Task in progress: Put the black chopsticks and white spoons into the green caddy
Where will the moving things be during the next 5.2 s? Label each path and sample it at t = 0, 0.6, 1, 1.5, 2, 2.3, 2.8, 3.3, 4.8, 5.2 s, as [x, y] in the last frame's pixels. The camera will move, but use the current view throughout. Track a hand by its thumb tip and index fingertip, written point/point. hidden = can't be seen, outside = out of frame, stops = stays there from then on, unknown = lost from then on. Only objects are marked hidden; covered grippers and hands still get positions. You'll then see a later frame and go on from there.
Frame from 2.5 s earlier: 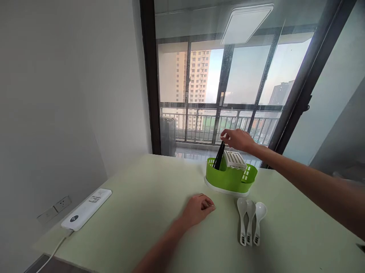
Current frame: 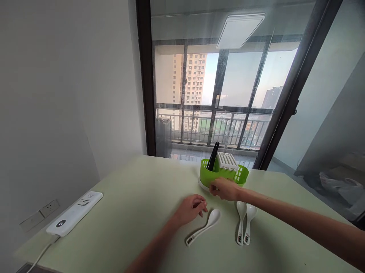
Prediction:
white spoon: [205, 227] [205, 227] [213, 234] [208, 216] [205, 208] [206, 184] [215, 159] [211, 164] [213, 168] [213, 168]
left hand: [208, 203]/[207, 204] [222, 266]/[215, 233] [216, 240]/[211, 236] [213, 209]/[213, 224] [206, 204]/[200, 215] [201, 193]/[199, 203] [198, 191]/[194, 197] [199, 192]/[196, 197] [201, 193]/[199, 199] [203, 194]/[200, 200]
right hand: [216, 193]/[214, 196] [227, 197]/[225, 201] [236, 209]/[232, 213] [230, 216]/[214, 205] [219, 202]/[209, 197] [216, 178]/[210, 174] [223, 156]/[220, 155] [216, 163]/[216, 166] [271, 214]/[270, 215] [262, 216]/[259, 211]

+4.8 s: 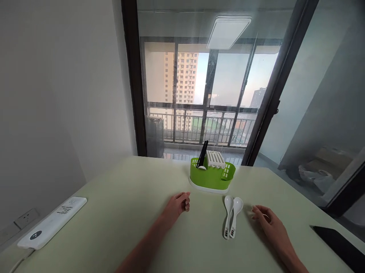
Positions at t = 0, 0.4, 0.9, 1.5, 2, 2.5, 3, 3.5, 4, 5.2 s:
white spoon: [235, 215] [235, 215] [235, 216] [245, 211] [240, 191] [196, 188] [200, 190] [198, 154] hidden [194, 167]
left hand: [190, 194]/[188, 200] [192, 194]/[189, 200] [192, 194]/[189, 201] [192, 195]/[188, 203] [193, 195]/[190, 204] [193, 196]/[203, 205] [195, 199]/[204, 206] [171, 181]/[184, 191] [177, 184]/[184, 196] [181, 186]/[187, 198]
right hand: [255, 209]/[255, 210] [247, 212]/[245, 207] [241, 205]/[237, 204] [259, 207]/[256, 203] [250, 177]/[248, 173] [204, 183]/[198, 173] [207, 177]/[200, 175] [207, 144]/[203, 142] [198, 164]/[197, 166] [243, 209]/[226, 201]

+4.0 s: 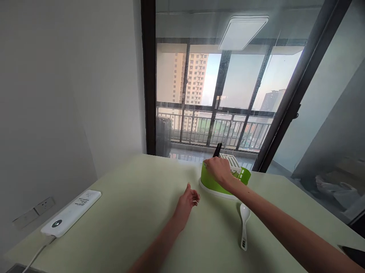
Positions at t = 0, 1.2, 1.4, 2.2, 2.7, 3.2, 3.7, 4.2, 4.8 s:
white spoon: [244, 225] [244, 225] [245, 227] [244, 239] [220, 212] [210, 191] [216, 154] [206, 162] hidden
left hand: [190, 183]/[196, 197] [194, 186]/[200, 199] [194, 186]/[200, 200] [194, 187]/[200, 200] [207, 198]/[208, 205] [210, 203]/[215, 206] [198, 192]/[198, 194] [199, 194]/[200, 199] [199, 195]/[202, 200]
right hand: [211, 165]/[209, 167] [258, 215]/[239, 205] [254, 217]/[238, 206] [242, 212]/[237, 213] [228, 188]/[224, 191] [221, 177]/[218, 176] [224, 141]/[224, 142] [210, 157]/[210, 158] [198, 160]/[204, 161]

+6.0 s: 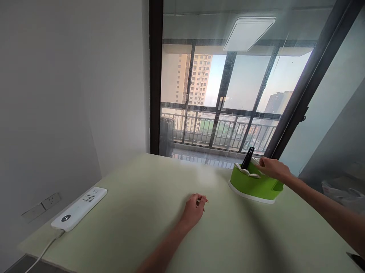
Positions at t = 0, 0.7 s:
right hand: [256, 165]/[262, 167] [235, 193]/[242, 200]

